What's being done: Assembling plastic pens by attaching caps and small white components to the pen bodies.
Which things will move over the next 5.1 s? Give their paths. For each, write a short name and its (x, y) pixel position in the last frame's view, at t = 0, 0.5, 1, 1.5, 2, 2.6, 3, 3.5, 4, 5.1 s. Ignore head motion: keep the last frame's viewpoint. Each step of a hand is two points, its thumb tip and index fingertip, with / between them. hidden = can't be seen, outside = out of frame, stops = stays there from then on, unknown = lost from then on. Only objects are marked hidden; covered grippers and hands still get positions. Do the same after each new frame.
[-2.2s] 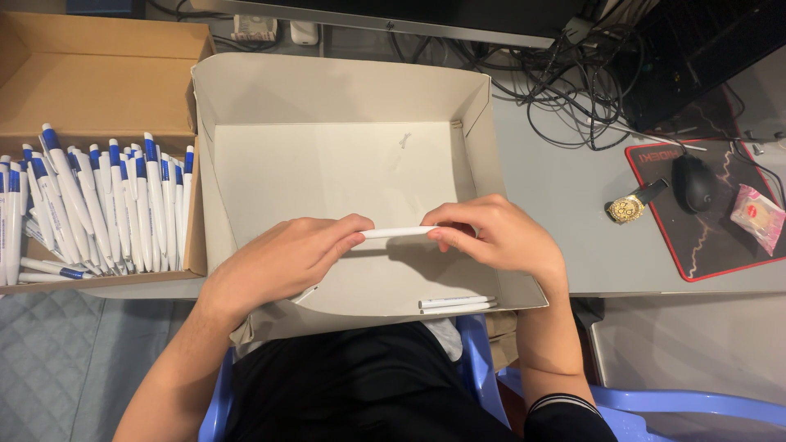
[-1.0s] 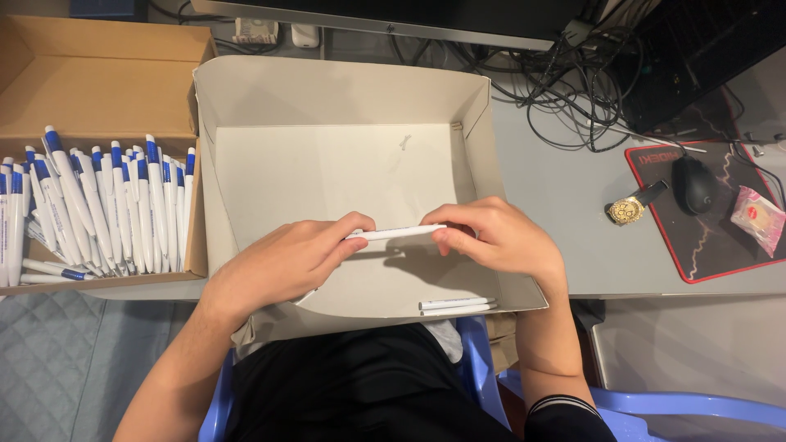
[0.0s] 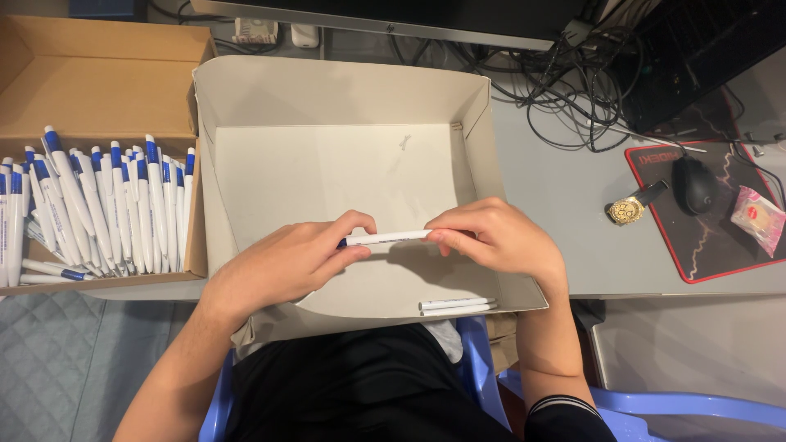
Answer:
left hand: (361, 254)/(367, 241) (360, 251)/(366, 241) (359, 238)/(359, 246) (358, 239)/(361, 252) (363, 254)/(365, 245) (361, 245)/(362, 244) (357, 239)/(359, 253) (362, 255)/(366, 244) (360, 241)/(358, 247) (358, 244)/(356, 247)
right hand: (434, 232)/(425, 246) (432, 229)/(442, 257) (434, 243)/(422, 231) (433, 239)/(417, 241) (432, 234)/(436, 254) (432, 239)/(431, 248) (431, 241)/(423, 246) (431, 239)/(442, 260) (427, 245)/(434, 251) (429, 248)/(428, 246)

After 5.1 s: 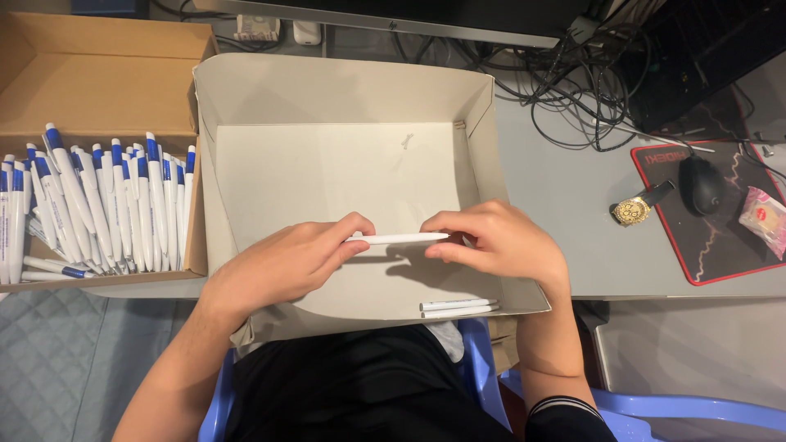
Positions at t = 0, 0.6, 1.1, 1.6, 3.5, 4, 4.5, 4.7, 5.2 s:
white pen with blue cap: (388, 239) (387, 244) (389, 242) (385, 240) hidden (9, 232) hidden hidden hidden
white pen barrel: (456, 304) (456, 304) (456, 304) (456, 304) (450, 306) (449, 290) stops
left hand: (358, 244)/(356, 247) (361, 254)/(360, 246) (361, 246)/(354, 253) (358, 253)/(368, 232) unknown
right hand: (430, 248)/(429, 247) (431, 242)/(446, 263) (428, 251)/(428, 253) (432, 241)/(438, 258) (468, 304)/(474, 289) (459, 297)/(473, 283) stops

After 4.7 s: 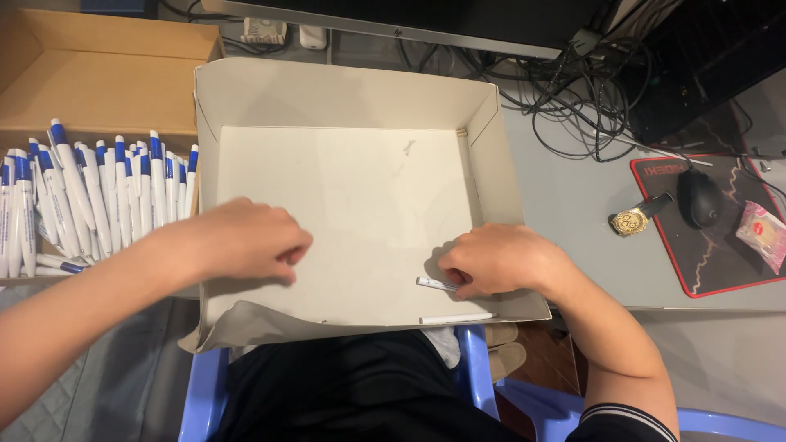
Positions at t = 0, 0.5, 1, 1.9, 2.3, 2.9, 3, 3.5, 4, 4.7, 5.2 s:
left hand: (287, 279)/(284, 266) (284, 305)/(280, 303) (282, 294)/(280, 302) (348, 312)/(358, 307) (365, 315)/(369, 316) (321, 296)/(310, 309) (320, 293)/(307, 307) (315, 296)/(306, 306) (316, 292)/(308, 306) (319, 288)/(309, 306) (332, 300)/(326, 304)
right hand: (464, 295)/(469, 284) (462, 295)/(470, 283) (461, 294)/(468, 284) (460, 295)/(468, 284) (459, 295)/(467, 284) (460, 292)/(469, 285) (460, 291)/(469, 284) (455, 298)/(469, 284) (433, 192)/(426, 183) (437, 168)/(438, 168) (428, 154)/(415, 145)

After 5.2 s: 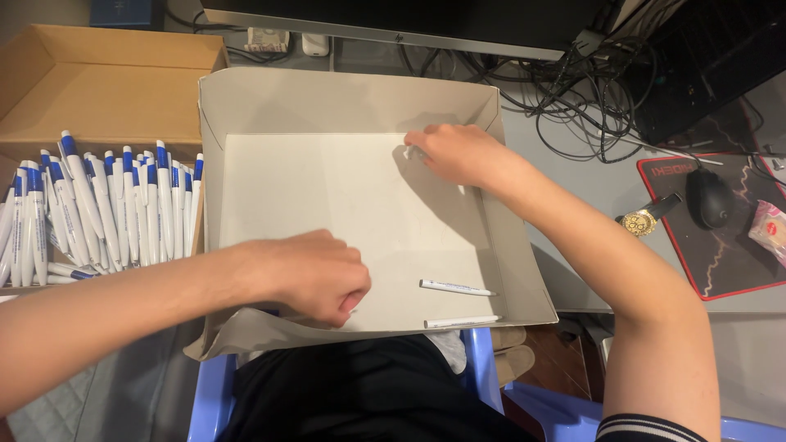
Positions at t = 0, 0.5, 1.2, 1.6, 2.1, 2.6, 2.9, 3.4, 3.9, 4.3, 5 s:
white pen barrel: (456, 289) (456, 289) (456, 289) (456, 289) (456, 289) (435, 277) (426, 244) (408, 219) (396, 229) (394, 237) (391, 249)
thin pen ink refill: (352, 311) (348, 270) (356, 181) (375, 196) (371, 205) (360, 200) (359, 200) (376, 211) (390, 220) (392, 214) hidden
small metal spring: (409, 152) (407, 153) (404, 154) (393, 192) (385, 205) (377, 201) (376, 201) (384, 213) hidden hidden hidden
left hand: (335, 304)/(330, 308) (347, 269)/(344, 269) (355, 179)/(361, 184) (367, 198)/(379, 200) (375, 210)/(378, 207) (358, 201)/(352, 203) (355, 202)/(349, 205) (363, 210)/(352, 219) (396, 247)/(422, 199) (391, 245)/(420, 176) (388, 241)/(381, 241)
right hand: (430, 158)/(417, 149) (434, 162)/(436, 163) (418, 157)/(406, 155) (417, 197)/(398, 192) (402, 226)/(401, 207) (441, 282)/(452, 272) (428, 257)/(432, 249) (411, 225)/(412, 221) (402, 241)/(387, 226) (401, 243)/(401, 236) (402, 246)/(405, 243)

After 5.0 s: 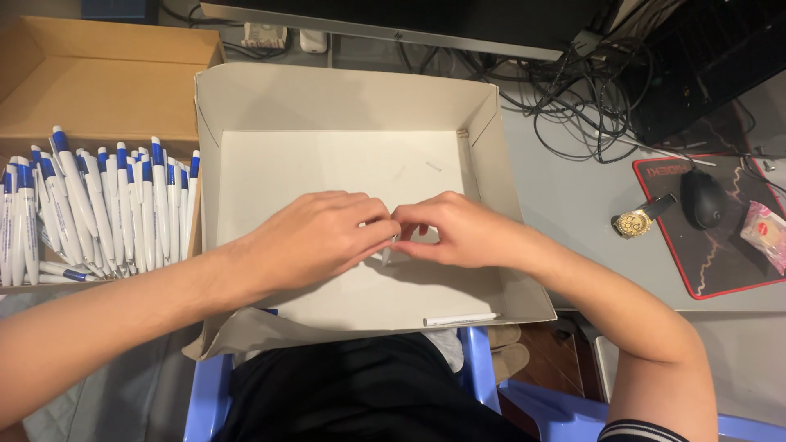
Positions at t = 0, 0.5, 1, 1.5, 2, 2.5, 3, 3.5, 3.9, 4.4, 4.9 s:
white pen barrel: (389, 249) (391, 248) (389, 247) (390, 246) (391, 244) (391, 244) (396, 242) (423, 249) (427, 247) (434, 247) (430, 252)
left hand: (386, 241)/(378, 241) (292, 311)/(287, 297) (276, 303)/(273, 313) (270, 293)/(265, 305) (295, 308)/(289, 318) (313, 307)/(312, 320) (337, 315)/(325, 324) (430, 151)/(432, 144) (453, 133)/(449, 133) (440, 127)/(439, 128) (443, 140)/(442, 151)
right hand: (400, 246)/(403, 243) (398, 251)/(391, 245) (398, 248)/(394, 247) (398, 247)/(401, 249) (397, 248)/(401, 248) (398, 247)/(401, 248) (404, 243)/(408, 245) (430, 252)/(431, 250) (430, 253)/(430, 252) (434, 248)/(443, 251) (433, 251)/(454, 253)

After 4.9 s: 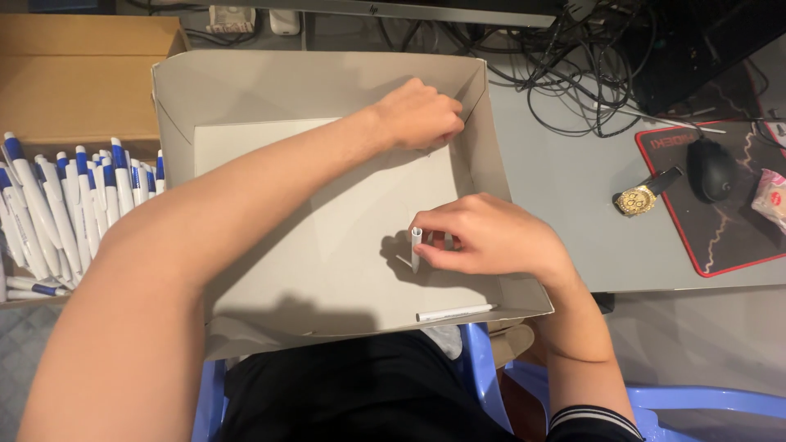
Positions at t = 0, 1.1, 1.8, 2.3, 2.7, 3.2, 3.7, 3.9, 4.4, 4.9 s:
white pen barrel: (416, 249) (434, 228) (433, 227) (433, 228) (426, 227) (420, 238) stops
small white pen click component: hidden (413, 200) (415, 203) (415, 207) (419, 211) (413, 225) (407, 230) stops
left hand: (431, 125)/(431, 137) (406, 194)/(406, 190) (409, 195)/(409, 193) (412, 197)/(410, 194) (407, 224)/(413, 200) (280, 319)/(285, 301) (294, 319)/(292, 326) (312, 324)/(338, 310) (314, 317)/(319, 316) (314, 310)/(310, 311)
right hand: (420, 247)/(443, 248) (422, 229)/(418, 223) (423, 228)/(420, 225) (423, 229)/(415, 220) (422, 231)/(415, 228) (414, 245)/(403, 241) (413, 250)/(406, 248) stops

